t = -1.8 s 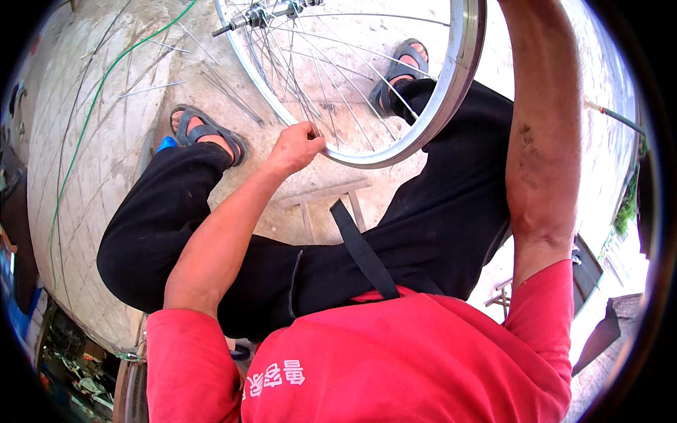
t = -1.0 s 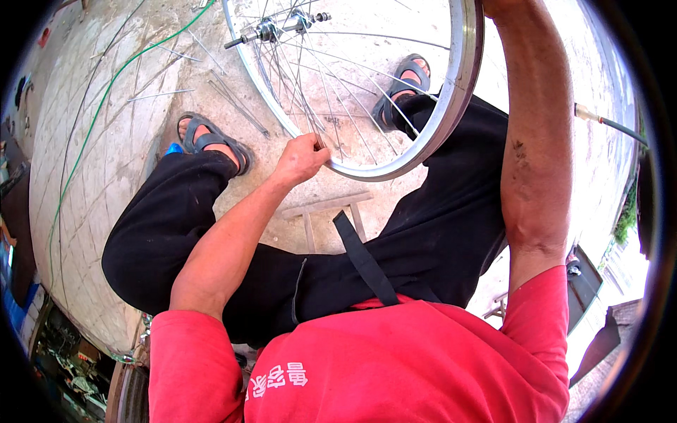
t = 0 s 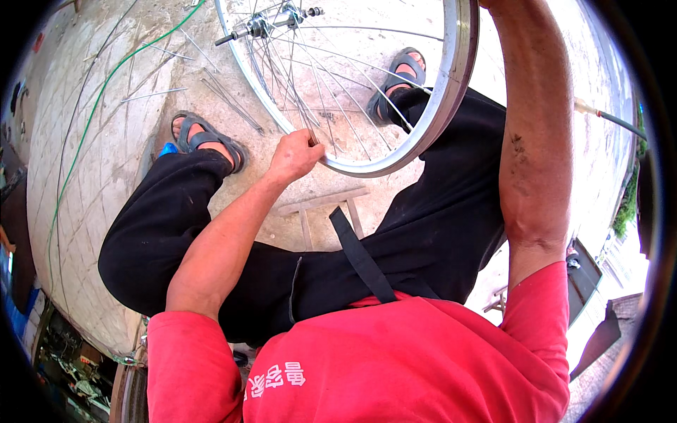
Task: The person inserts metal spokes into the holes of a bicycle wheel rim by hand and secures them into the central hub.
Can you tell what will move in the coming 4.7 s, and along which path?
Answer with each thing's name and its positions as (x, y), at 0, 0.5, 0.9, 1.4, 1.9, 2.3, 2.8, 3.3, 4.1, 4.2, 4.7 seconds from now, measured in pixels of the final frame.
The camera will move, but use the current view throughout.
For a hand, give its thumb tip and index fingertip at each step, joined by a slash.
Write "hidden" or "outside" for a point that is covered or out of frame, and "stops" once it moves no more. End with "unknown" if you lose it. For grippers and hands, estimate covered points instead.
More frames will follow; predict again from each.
silver spoked bicycle wheel: (330, 42) (334, 43) (336, 48) (329, 42) (307, 33) (303, 26) (303, 30) (302, 29) (308, 42) (317, 43) (314, 44)
left hand: (321, 149)/(312, 150) (340, 151)/(331, 161) (351, 145)/(342, 157) (356, 147)/(347, 158) (326, 119)/(321, 122) (300, 93)/(302, 96) (282, 105)/(268, 94) (290, 104)/(273, 85) (303, 104)/(299, 114) (309, 100)/(305, 111) (311, 98)/(308, 109)

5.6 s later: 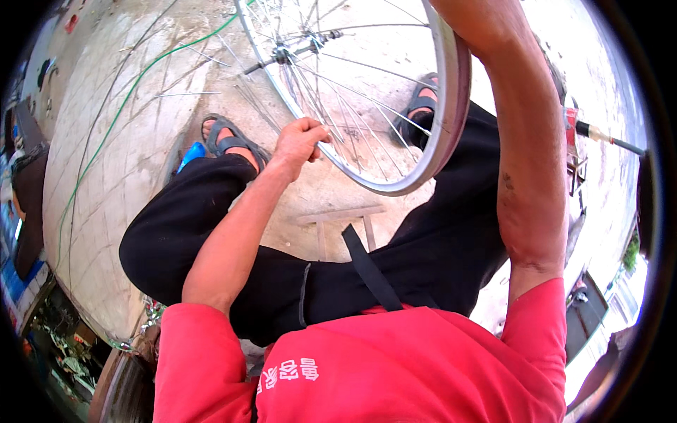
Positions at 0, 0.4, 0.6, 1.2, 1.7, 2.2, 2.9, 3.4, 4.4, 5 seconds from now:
silver spoked bicycle wheel: (336, 61) (306, 46) (298, 42) (297, 18) (297, 21) (292, 18) (259, 9) (251, 39) (203, 71) (226, 92)
thin metal spoke: (188, 94) (188, 94) (188, 94) (188, 94) (188, 94) (188, 94) (177, 57) hidden hidden hidden
left hand: (326, 127)/(324, 132) (298, 145)/(298, 143) (276, 139)/(276, 139) (250, 86)/(249, 83) (252, 81)/(252, 81) (213, 100)/(209, 94) (172, 64)/(173, 63) unknown

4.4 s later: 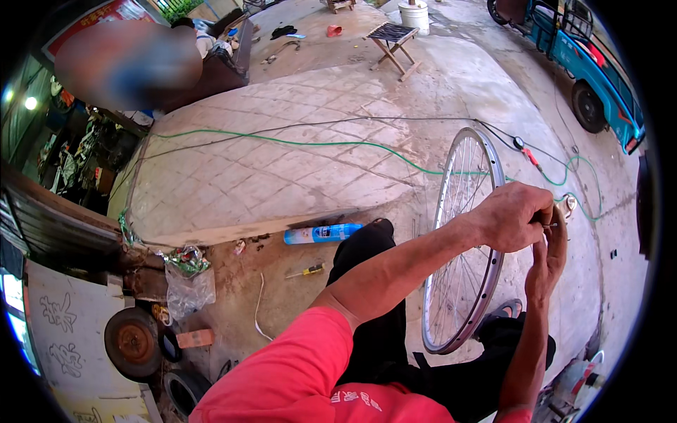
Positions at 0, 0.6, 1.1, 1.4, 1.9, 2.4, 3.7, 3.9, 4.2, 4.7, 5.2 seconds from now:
silver spoked bicycle wheel: (463, 239) (459, 252) (459, 252) (459, 252) (459, 252) (459, 252) (459, 252) (457, 257) (459, 251) (467, 246) (478, 242)
thin metal spoke: (550, 224) (549, 215) (539, 215) (523, 219) (511, 219) (510, 219) (499, 226) (486, 239) (502, 245) (527, 254) (551, 252)
left hand: (535, 225)/(538, 220) (538, 210)/(541, 209) (536, 202)/(532, 195) (521, 196)/(524, 190) (504, 179)/(507, 186) (505, 183)/(508, 188) (499, 167)/(505, 152) (498, 151)/(502, 143) (497, 132)/(500, 123) (494, 130)/(497, 129) (475, 230)/(473, 228)
right hand: (541, 234)/(554, 209) (546, 234)/(541, 220) (536, 240)/(533, 228) (524, 246)/(522, 233) (508, 249)/(506, 235) (508, 248)/(507, 234) (506, 257)/(496, 250) (490, 271)/(482, 263) (487, 279)/(483, 270) (510, 273)/(511, 263) (530, 267)/(531, 258)

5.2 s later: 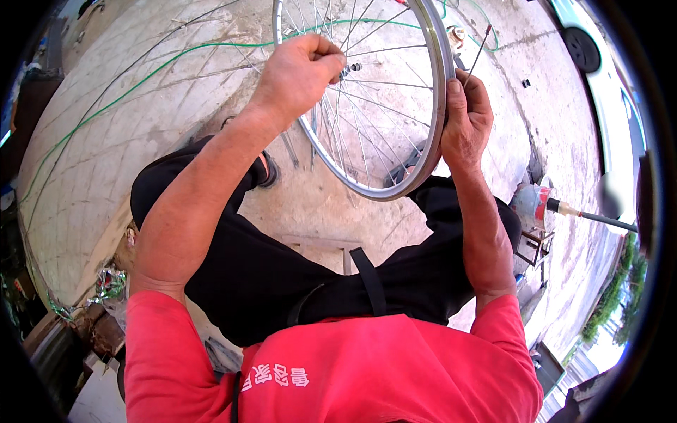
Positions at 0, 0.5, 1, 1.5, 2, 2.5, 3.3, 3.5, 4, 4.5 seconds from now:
silver spoked bicycle wheel: (358, 79) (351, 78) (346, 78) (343, 80) (341, 79) (343, 73) (348, 103) (347, 104) (351, 100) (375, 97)
thin metal spoke: (477, 55) (467, 39) (450, 42) (451, 50) (447, 51) (441, 34) (428, 4) outside outside outside
left hand: (342, 59)/(339, 60) (348, 127)/(344, 123) (331, 118)/(322, 119) (314, 121)/(313, 124) (323, 120)/(321, 122) (332, 112)/(332, 114) (347, 112)/(348, 113) (347, 116)/(348, 118) (360, 114)/(363, 113) (393, 103)/(396, 95)
right hand: (450, 82)/(445, 73) (444, 68)/(438, 57) (432, 67)/(427, 58) (432, 72)/(429, 63) (431, 71)/(428, 60) (426, 49)/(418, 41) (409, 20)/(402, 1) (405, 17)/(398, 2) (410, 19)/(400, 5) (444, 24)/(431, 9)

